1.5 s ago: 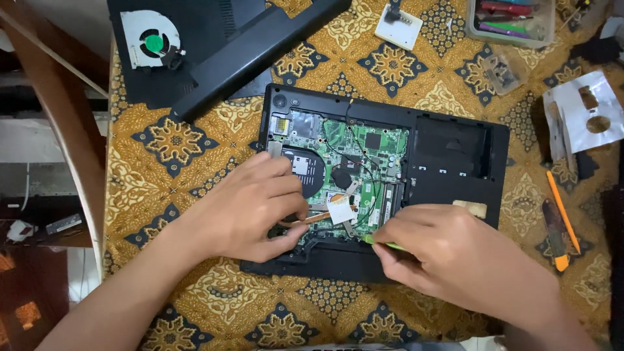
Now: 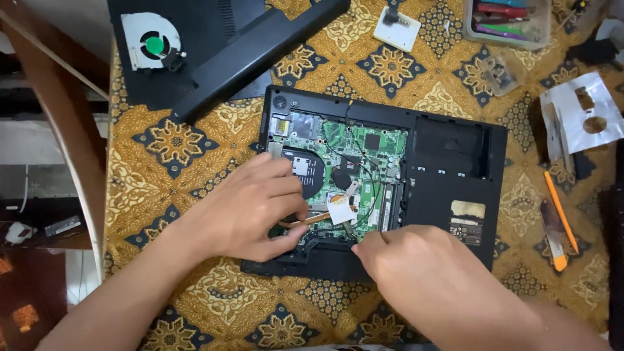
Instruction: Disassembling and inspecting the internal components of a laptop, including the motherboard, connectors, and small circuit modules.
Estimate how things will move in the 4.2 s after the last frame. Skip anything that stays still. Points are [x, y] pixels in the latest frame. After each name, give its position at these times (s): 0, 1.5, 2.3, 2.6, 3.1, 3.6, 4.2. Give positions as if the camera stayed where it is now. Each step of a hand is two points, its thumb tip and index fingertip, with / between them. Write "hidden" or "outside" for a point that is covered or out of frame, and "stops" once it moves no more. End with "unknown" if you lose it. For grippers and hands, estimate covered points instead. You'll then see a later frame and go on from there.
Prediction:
right hand: [404, 265]/[390, 273] [390, 266]/[376, 265] [353, 269]/[390, 258] [355, 268]/[366, 234] [391, 275]/[373, 273] [387, 257]/[358, 224] [404, 252]/[390, 234]

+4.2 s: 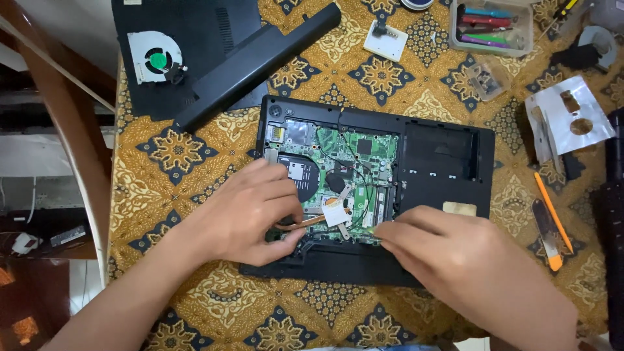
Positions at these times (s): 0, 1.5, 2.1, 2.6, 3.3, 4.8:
green precision screwdriver: [376, 230] [484, 184] [348, 210] [315, 211] hidden hidden
left hand: [304, 231]/[295, 223] [398, 36]/[385, 39] [285, 246]/[274, 224] [279, 237]/[275, 225] [282, 237]/[278, 225] [275, 238]/[274, 222]
right hand: [395, 251]/[382, 234] [469, 186]/[476, 169] [346, 222]/[340, 214] [332, 218]/[340, 222] [336, 224]/[342, 237] [324, 227]/[310, 236]

